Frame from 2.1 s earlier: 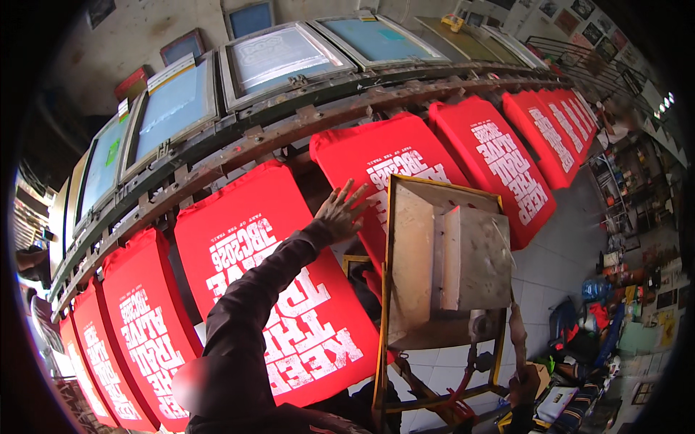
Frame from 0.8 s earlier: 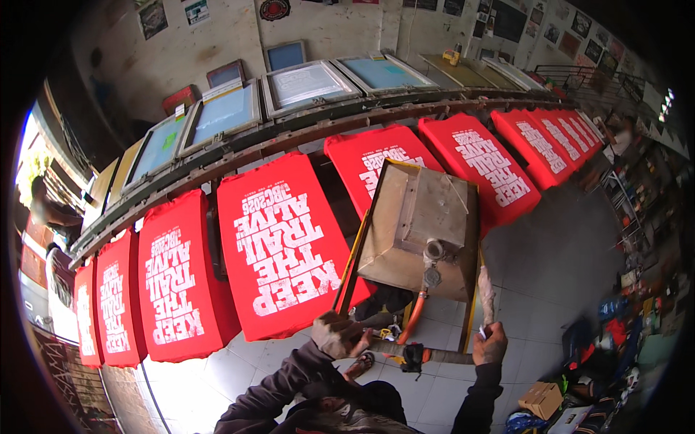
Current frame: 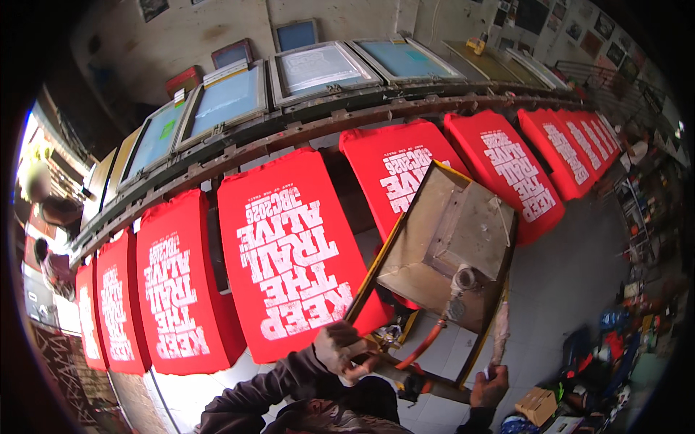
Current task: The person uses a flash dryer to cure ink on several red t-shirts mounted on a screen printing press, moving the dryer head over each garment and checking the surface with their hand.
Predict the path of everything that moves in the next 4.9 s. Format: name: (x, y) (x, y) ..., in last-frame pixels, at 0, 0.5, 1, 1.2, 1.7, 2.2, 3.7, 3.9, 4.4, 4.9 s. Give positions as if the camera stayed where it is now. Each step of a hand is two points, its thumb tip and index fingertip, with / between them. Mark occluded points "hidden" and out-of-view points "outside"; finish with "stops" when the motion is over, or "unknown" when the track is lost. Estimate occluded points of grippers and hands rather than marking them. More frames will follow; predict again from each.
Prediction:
metal flash dryer with yellow frame: (443, 266) (459, 265) (464, 271) (464, 271) (461, 267) (459, 265) (445, 258) (446, 263) (440, 258) (434, 242)
left hand: (373, 359)/(372, 353) (398, 216)/(401, 192) (398, 218)/(407, 199) (395, 224)/(406, 203) (388, 235)/(402, 211) (391, 235)/(401, 209) (389, 361)/(385, 359) (400, 371)/(391, 371) (405, 383)/(399, 385) (403, 363)/(394, 376)
right hand: (481, 377)/(491, 373) (494, 389)/(504, 384) (497, 392)/(503, 388) (497, 391)/(503, 387) (496, 386)/(504, 383) (495, 385)/(503, 382) (494, 364)/(500, 365) (503, 359)/(510, 358) (508, 343)/(518, 339) (500, 316)/(512, 303)

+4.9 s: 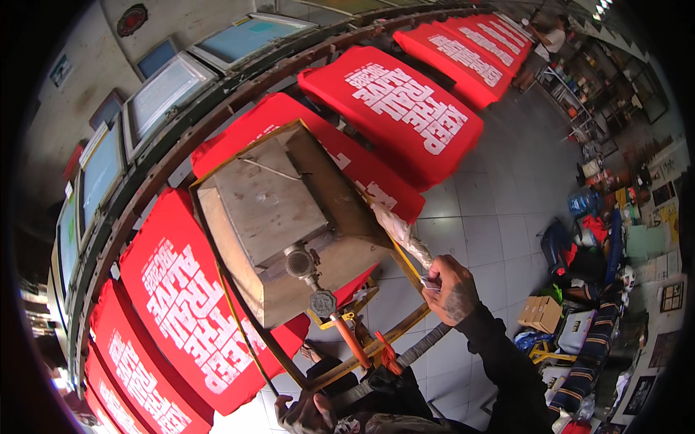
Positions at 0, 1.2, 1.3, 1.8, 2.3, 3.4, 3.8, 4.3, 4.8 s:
metal flash dryer with yellow frame: (299, 244) (282, 221) (281, 219) (267, 218) (263, 211) (267, 216) (272, 227) (301, 262) (345, 288)
left hand: (320, 393)/(325, 401) (288, 356)/(290, 374) (284, 356)/(287, 372) (259, 342)/(262, 360) (242, 330)/(244, 345) (241, 328)/(245, 338) (253, 342)/(254, 346) (281, 377)/(276, 383) (294, 398)/(286, 402)
right hand: (428, 291)/(436, 273) (400, 244)/(408, 230) (399, 244)/(407, 230) (379, 237)/(388, 220) (365, 233)/(378, 199) (363, 225)/(376, 200) (372, 232)/(381, 214) (411, 291)/(423, 283) (444, 353)/(455, 350)

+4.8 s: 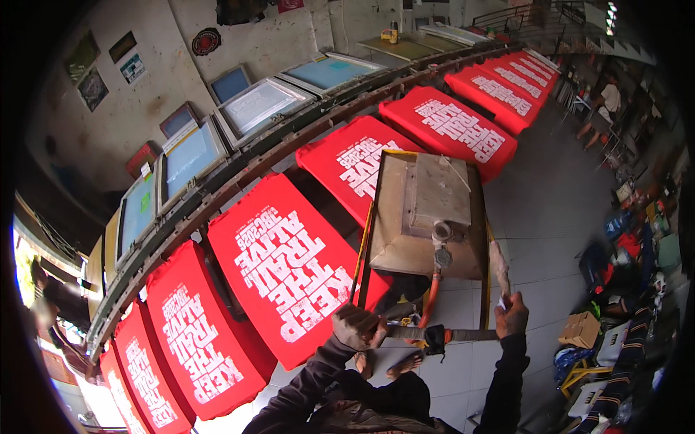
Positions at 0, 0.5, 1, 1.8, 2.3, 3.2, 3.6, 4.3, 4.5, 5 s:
metal flash dryer with yellow frame: (428, 230) (424, 234) (448, 250) (461, 261) (457, 255) (429, 229) (428, 231) (404, 266) (386, 279) (349, 306)
left hand: (381, 319)/(373, 324) (373, 328)/(376, 318) (363, 193)/(359, 173) (372, 192)/(366, 169) (357, 174)/(352, 154) (404, 325)/(399, 288) (381, 305)/(373, 306) (394, 345)/(377, 360) (389, 368)/(377, 380) (396, 406)/(394, 414)
right hand: (499, 307)/(507, 302) (501, 321)/(509, 318) (522, 344)/(526, 338) (524, 353)/(534, 349) (519, 346)/(529, 343) (502, 316)/(510, 310) (483, 307)/(492, 300) (486, 306)/(492, 299) (480, 309)/(485, 303) (462, 317)/(468, 309)

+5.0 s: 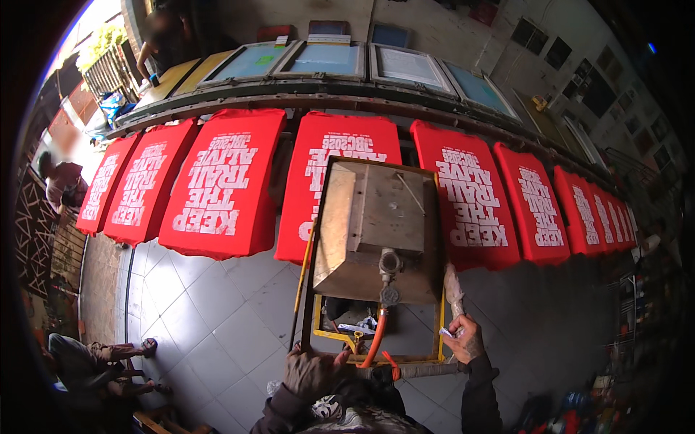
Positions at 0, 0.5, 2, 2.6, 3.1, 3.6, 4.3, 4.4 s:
metal flash dryer with yellow frame: (378, 250) (388, 235) (387, 179) (382, 165) (377, 160) (372, 153) stops
left hand: (344, 358)/(333, 366) (387, 360)/(378, 350) (376, 291)/(373, 306) (373, 263)/(372, 284) (382, 264)/(383, 275) (389, 248)/(391, 260) (396, 240)/(395, 250) (397, 239)/(396, 250)
right hand: (444, 335)/(454, 331) (464, 305)/(472, 299) (452, 228)/(458, 220) (440, 204)/(446, 197) (439, 193)/(444, 187) (436, 182)/(442, 176) (436, 174)/(440, 169) (436, 174)/(440, 169)

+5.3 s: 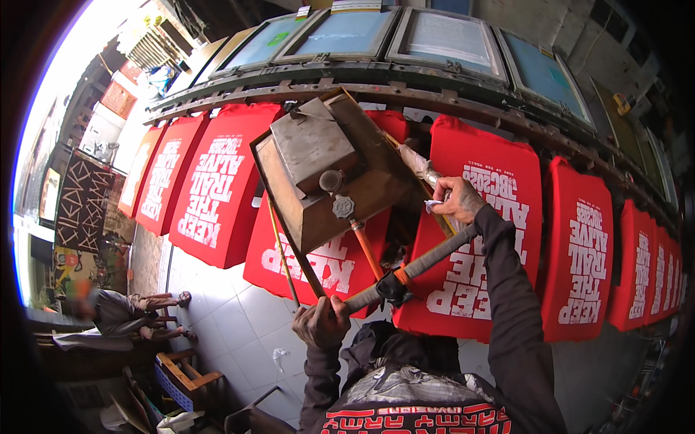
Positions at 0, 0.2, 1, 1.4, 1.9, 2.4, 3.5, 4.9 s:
metal flash dryer with yellow frame: (332, 177) (336, 178) (344, 183) (342, 183) (341, 183) (345, 196) (332, 222) (316, 182)
left hand: (333, 297)/(331, 311) (336, 293)/(334, 307) (328, 292)/(319, 308) (317, 291)/(309, 303) (315, 289)/(306, 304) (310, 300)/(307, 307) (318, 352)/(317, 366) (299, 307)/(302, 313)
right hand: (433, 209)/(442, 202) (438, 206)/(446, 201) (444, 225)/(453, 221) (438, 230)/(449, 228) (436, 231)/(447, 228) (438, 246)/(449, 243) (428, 267)/(436, 261) (394, 202)/(401, 194)

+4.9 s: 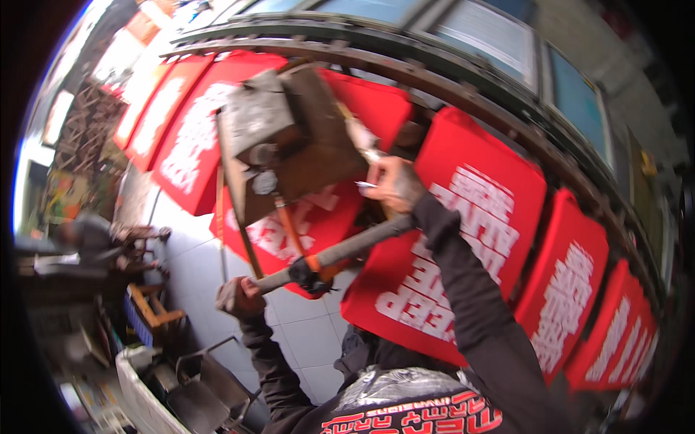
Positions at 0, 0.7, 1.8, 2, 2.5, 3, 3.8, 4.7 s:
metal flash dryer with yellow frame: (285, 152) (289, 156) (279, 165) (275, 172) (277, 200) (273, 236) (264, 283) (258, 276)
left hand: (244, 278)/(247, 284) (231, 277)/(234, 287) (243, 263)/(244, 277) (243, 262)/(242, 276) (255, 286)/(252, 301) (267, 329)/(265, 342) (301, 396)/(305, 406) (299, 394)/(295, 399)
right hand: (365, 190)/(376, 183) (351, 192)/(359, 185) (364, 184)/(373, 174) (367, 192)/(376, 182) (381, 217)/(391, 209) (388, 249)/(397, 241) (386, 303)/(392, 295) (385, 310)/(396, 305)

